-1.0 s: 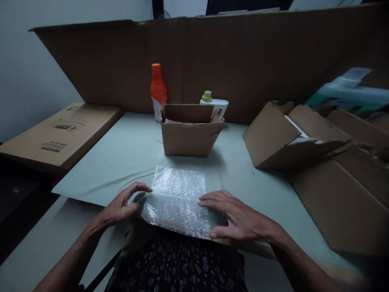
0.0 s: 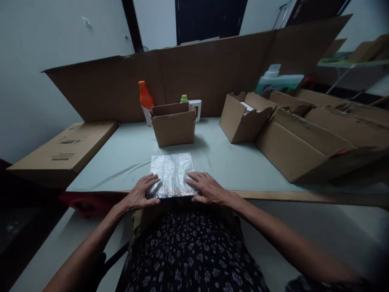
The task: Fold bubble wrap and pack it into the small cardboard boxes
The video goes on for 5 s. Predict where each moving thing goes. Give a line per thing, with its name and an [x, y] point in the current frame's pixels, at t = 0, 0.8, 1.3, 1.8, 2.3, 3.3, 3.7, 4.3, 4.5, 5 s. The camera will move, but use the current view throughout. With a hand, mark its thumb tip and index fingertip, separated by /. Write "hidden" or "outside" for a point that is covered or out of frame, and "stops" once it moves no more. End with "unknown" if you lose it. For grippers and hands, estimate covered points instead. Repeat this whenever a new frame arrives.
bubble wrap sheet: [172, 175] [169, 175] [179, 160] [182, 163] [181, 160] [185, 155] [185, 158] [184, 169] [186, 168] [187, 165]
left hand: [159, 201]/[161, 180] [150, 176]/[149, 173] [163, 149]/[160, 149] [163, 160]/[157, 149] [162, 172]/[161, 167] [166, 158]/[165, 163] [167, 158]/[163, 159] [172, 154]/[174, 151] [174, 156]/[179, 153] [185, 186]/[189, 171]
right hand: [193, 198]/[185, 181] [184, 164]/[187, 169] [187, 136]/[190, 142] [194, 150]/[192, 146] [212, 174]/[198, 163] [201, 155]/[199, 149] [201, 155]/[201, 147] [196, 176]/[190, 167] [193, 177]/[187, 176] [195, 168]/[191, 174]

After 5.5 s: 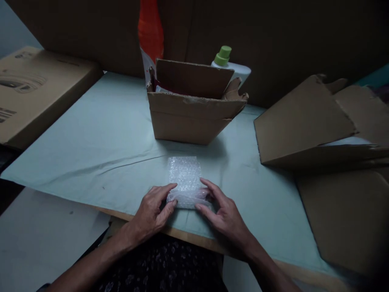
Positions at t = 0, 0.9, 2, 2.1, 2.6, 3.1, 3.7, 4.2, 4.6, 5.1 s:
bubble wrap sheet: [185, 182] [188, 182] [190, 186] [187, 190] [203, 191] [224, 184] [194, 102] [190, 112] [199, 103] [193, 145]
small cardboard box with red and white pouch: [193, 105] [193, 105] [193, 105] [193, 105] [193, 105] [193, 105] [193, 105] [193, 105] [195, 109] [194, 136]
left hand: [174, 199]/[178, 185] [174, 193]/[177, 182] [186, 190]/[180, 170] [192, 196]/[187, 174] [190, 199]/[194, 165] [172, 114]/[180, 112] [171, 123]/[179, 122] [169, 116]/[177, 109] [165, 123]/[155, 103] [165, 162]/[152, 134]
right hand: [200, 205]/[200, 181] [192, 209]/[187, 199] [194, 192]/[192, 182] [192, 196]/[190, 188] [206, 202]/[202, 173] [242, 180]/[239, 171] [203, 95]/[202, 93] [202, 111]/[197, 105] [229, 126]/[235, 111] [227, 163]/[232, 149]

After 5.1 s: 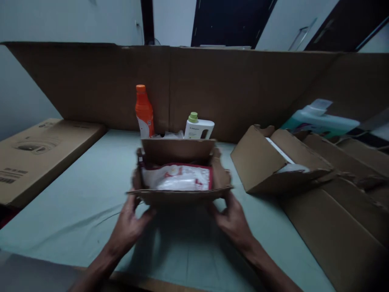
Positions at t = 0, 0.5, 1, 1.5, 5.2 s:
bubble wrap sheet: [179, 184] [232, 223] hidden hidden hidden
small cardboard box with red and white pouch: [179, 177] [244, 218] [357, 285] [343, 251] [343, 251]
left hand: [157, 202]/[147, 178] [200, 221]/[197, 200] [276, 251]/[265, 210] [269, 265]/[270, 235] outside
right hand: [207, 197]/[210, 184] [279, 273]/[279, 253] outside outside [335, 230]/[318, 226]

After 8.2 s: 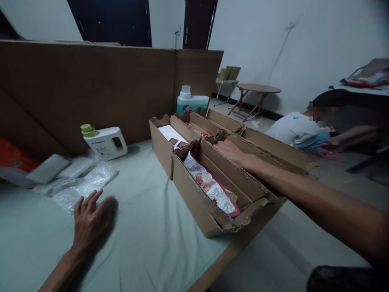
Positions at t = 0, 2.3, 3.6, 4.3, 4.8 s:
folded bubble wrap piece: hidden [113, 209] [59, 163] stops
rolled bubble wrap piece: hidden [202, 102] hidden [78, 181] [78, 181]
loose bubble wrap piece: hidden hidden [274, 132] [102, 218] [83, 251]
left hand: [108, 206]/[110, 200] [114, 216]/[118, 206] [131, 175]/[123, 150] [99, 210]/[101, 204] [77, 240]/[81, 239]

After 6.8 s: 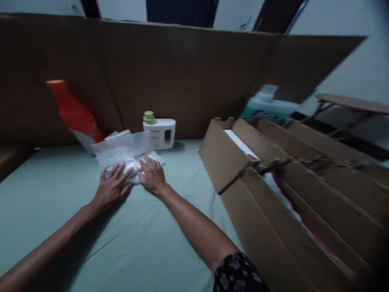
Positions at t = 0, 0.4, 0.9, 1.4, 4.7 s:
small cardboard box with red and white pouch: [283, 227] [283, 227] [283, 227] [242, 251] hidden
loose bubble wrap piece: [123, 151] [122, 146] [122, 146] [122, 146] [119, 131]
left hand: [132, 183]/[133, 169] [133, 199]/[129, 179] [143, 252]/[146, 220] outside/[130, 256] unknown

